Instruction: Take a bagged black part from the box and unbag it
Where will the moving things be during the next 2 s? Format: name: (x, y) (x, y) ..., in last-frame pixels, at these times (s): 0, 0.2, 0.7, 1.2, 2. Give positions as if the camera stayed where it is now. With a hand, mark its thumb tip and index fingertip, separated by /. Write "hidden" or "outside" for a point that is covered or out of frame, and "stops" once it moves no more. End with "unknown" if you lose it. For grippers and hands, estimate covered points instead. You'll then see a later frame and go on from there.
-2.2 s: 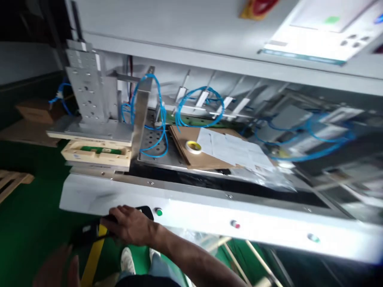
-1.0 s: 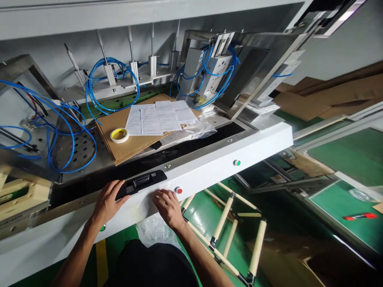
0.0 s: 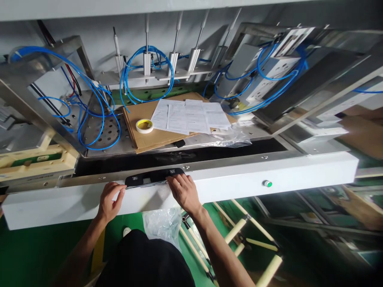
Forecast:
black plastic handle part: (154, 177) (150, 177) (151, 175) (160, 183) (154, 180)
left hand: (122, 188)/(125, 187) (122, 181)/(123, 179) (140, 189)/(141, 177) (143, 191)/(146, 179) (146, 188)/(148, 175)
right hand: (168, 179)/(166, 179) (165, 171)/(165, 175) (161, 170)/(160, 169) (157, 190)/(153, 178) (150, 175)/(151, 170)

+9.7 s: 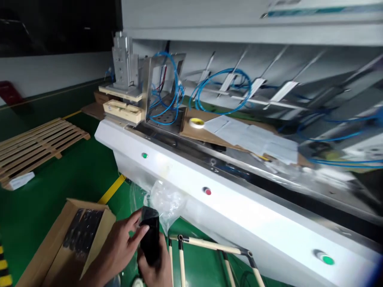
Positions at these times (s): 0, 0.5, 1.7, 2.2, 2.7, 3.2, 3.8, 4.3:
black plastic handle part: (150, 235) (226, 199) (203, 171) (203, 170) (218, 168) (206, 170) (207, 171) (197, 158)
clear plastic bag: (140, 201) (173, 149) (177, 154) stops
left hand: (144, 224)/(144, 211) (156, 138)/(161, 141) (148, 148)/(142, 148) (150, 143)/(151, 147) (150, 145)/(150, 148) (152, 145)/(150, 146) (148, 142)/(147, 144) (186, 176)/(186, 162)
right hand: (139, 247)/(144, 233) (212, 191)/(216, 196) (198, 166)/(201, 166) (199, 164)/(202, 165) (212, 160)/(212, 164) (206, 159)/(199, 162) (210, 161)/(201, 159) (196, 157)/(194, 149)

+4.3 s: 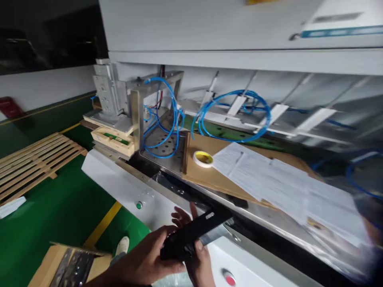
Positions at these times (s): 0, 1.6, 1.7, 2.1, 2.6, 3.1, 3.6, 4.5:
black plastic handle part: (196, 234) hidden (111, 129) (115, 134) (111, 136) (111, 136) (111, 136) hidden
left hand: (181, 268)/(182, 232) (104, 179)/(109, 177) (103, 166)/(108, 163) (108, 136)/(108, 131) (124, 218)/(131, 214) (133, 231)/(137, 219) (138, 229)/(139, 216) (140, 220)/(143, 212)

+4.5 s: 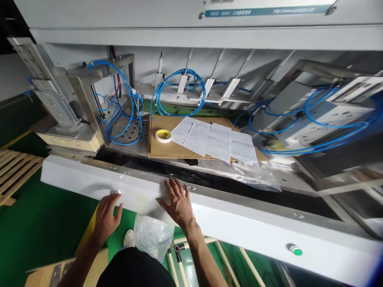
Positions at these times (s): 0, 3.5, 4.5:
long black plastic part: hidden (70, 286) outside
clear plastic bag: hidden (70, 286) outside
left hand: (120, 202)/(121, 195) outside outside
right hand: (159, 196)/(164, 180) outside outside

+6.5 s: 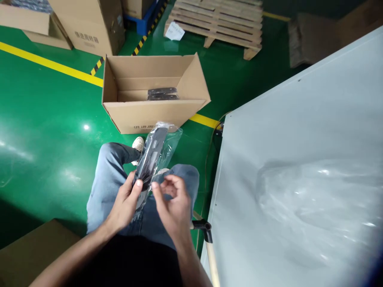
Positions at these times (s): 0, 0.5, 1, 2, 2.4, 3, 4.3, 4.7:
long black plastic part: (148, 165) (143, 161) (138, 152) (147, 185) (154, 181) (141, 197) (132, 160) (133, 154)
clear plastic bag: (160, 159) (156, 163) (150, 150) (162, 179) (166, 195) (161, 202) (148, 153) (146, 148)
left hand: (142, 178)/(147, 174) (135, 162)/(143, 175) (134, 165)/(132, 174) (143, 178)/(151, 192) (161, 186)/(159, 179) (147, 177)/(152, 193) (134, 161)/(138, 159) (139, 161)/(131, 152)
right hand: (156, 180)/(163, 176) (163, 182)/(162, 187) (148, 190)/(149, 192) (182, 165)/(170, 164) (187, 175)/(175, 165) (191, 172)/(178, 169) (141, 197)/(141, 192) (147, 197)/(143, 197)

